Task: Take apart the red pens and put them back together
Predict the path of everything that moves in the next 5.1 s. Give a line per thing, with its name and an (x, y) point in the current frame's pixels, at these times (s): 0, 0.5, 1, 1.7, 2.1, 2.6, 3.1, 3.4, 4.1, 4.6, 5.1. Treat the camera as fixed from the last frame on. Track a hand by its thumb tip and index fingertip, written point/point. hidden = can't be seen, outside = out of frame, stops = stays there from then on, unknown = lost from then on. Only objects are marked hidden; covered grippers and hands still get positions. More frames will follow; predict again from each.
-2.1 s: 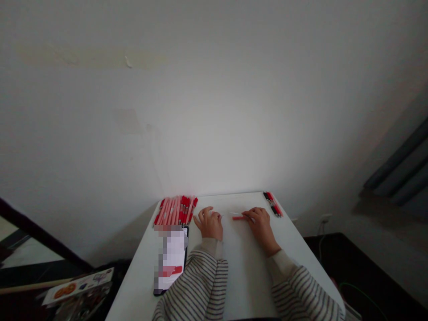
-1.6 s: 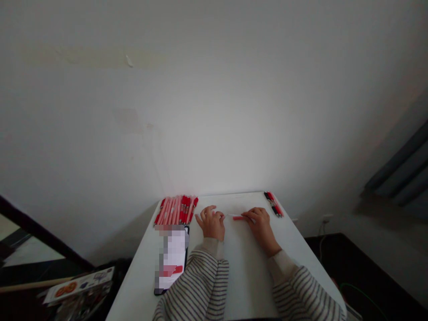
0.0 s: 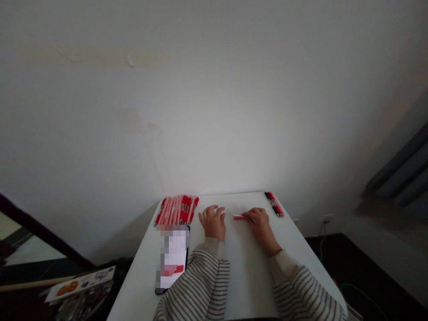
pink pen grip section: (239, 218) (239, 218) (239, 218) (239, 218) (239, 218) (239, 218) (237, 218) (236, 219) (224, 215) stops
left hand: (222, 214)/(224, 210) (216, 218)/(215, 213) (214, 217)/(214, 214) (223, 216)/(226, 214) (226, 217)/(228, 216) (230, 219)/(231, 217) (230, 218)/(231, 217) (231, 218)/(230, 217) (224, 215)/(224, 214) stops

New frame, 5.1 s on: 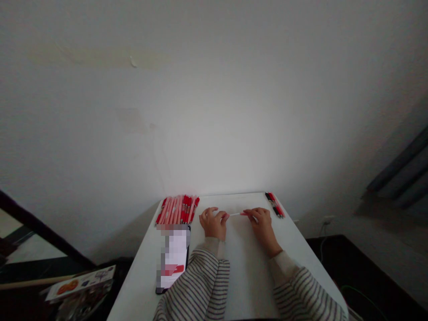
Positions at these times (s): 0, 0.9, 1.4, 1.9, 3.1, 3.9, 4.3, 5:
right hand: (249, 214)/(244, 212) (244, 217)/(239, 214) (242, 218)/(238, 214) (242, 219)/(237, 216) (243, 216)/(243, 213) (246, 216)/(244, 212) (245, 215)/(242, 211) (245, 215)/(244, 208)

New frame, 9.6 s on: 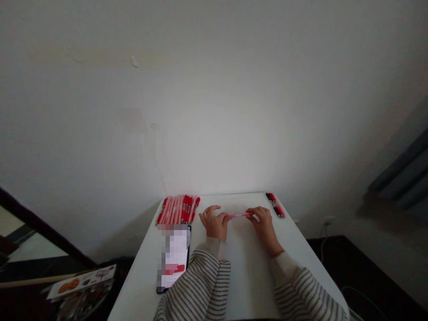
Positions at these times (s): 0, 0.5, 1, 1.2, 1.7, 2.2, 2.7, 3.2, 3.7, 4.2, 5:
pink-red pen body with refill: (246, 214) (246, 213) (246, 212) (246, 212) (247, 212) (248, 211) (257, 211) stops
pink pen grip section: (229, 217) (229, 216) (229, 216) (229, 216) (229, 215) (234, 217) (243, 217) stops
right hand: (247, 214)/(246, 212) (249, 213)/(248, 210) (249, 213)/(248, 210) (250, 212)/(248, 209) (250, 213)/(253, 204) (258, 206)/(251, 204) (272, 200)/(260, 205) (271, 202)/(259, 207) (267, 203)/(263, 205) (271, 202)/(264, 204) (268, 205)/(265, 206)

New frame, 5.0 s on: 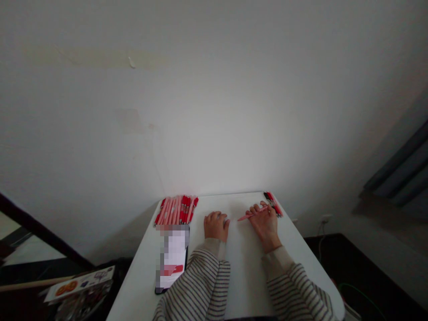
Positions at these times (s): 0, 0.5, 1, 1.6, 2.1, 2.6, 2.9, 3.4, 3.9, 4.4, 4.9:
pink-red pen body with refill: (256, 212) (256, 212) (256, 212) (256, 208) (239, 215) (239, 219) (239, 219) (251, 212) (266, 202) stops
pink pen grip section: (243, 218) (243, 217) (244, 219) (254, 222) (251, 221) (250, 222) (251, 223) (262, 219) hidden hidden hidden
left hand: (227, 221)/(227, 216) (227, 221)/(227, 217) (227, 221)/(227, 217) (227, 218)/(227, 215) (232, 219)/(231, 209) (226, 215)/(228, 214) (226, 214)/(228, 212) (241, 207)/(236, 198) (259, 203)/(260, 199) (263, 203)/(264, 198) (262, 203)/(264, 199)
right hand: (266, 204)/(263, 206) (267, 204)/(263, 205) (267, 203)/(261, 200) (254, 209)/(257, 200) (244, 221)/(244, 214) (247, 223)/(242, 218) (251, 224)/(245, 220) (261, 217)/(256, 215) (275, 208)/(273, 206) stops

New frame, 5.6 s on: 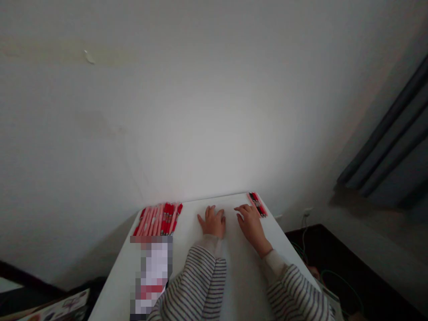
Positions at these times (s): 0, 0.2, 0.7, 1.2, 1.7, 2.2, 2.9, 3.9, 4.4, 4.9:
pink-red pen: (174, 218) (174, 218) (174, 218) (174, 218) (174, 218) (179, 220) (221, 216) (224, 221) stops
left hand: (223, 218)/(224, 211) (214, 226)/(214, 218) (207, 236)/(206, 226) (169, 231)/(170, 226) (168, 234)/(169, 230) (168, 228)/(173, 225) (215, 219)/(215, 217) (218, 221)/(219, 221) (214, 223)/(217, 224) (218, 222)/(218, 221)
right hand: (240, 214)/(234, 209) (228, 220)/(222, 214) (221, 223)/(217, 220) (193, 219)/(186, 215) (174, 225)/(168, 222) (181, 222)/(178, 220) (225, 215)/(224, 214) (228, 222)/(224, 218) (227, 221)/(224, 220) (228, 221)/(225, 217)

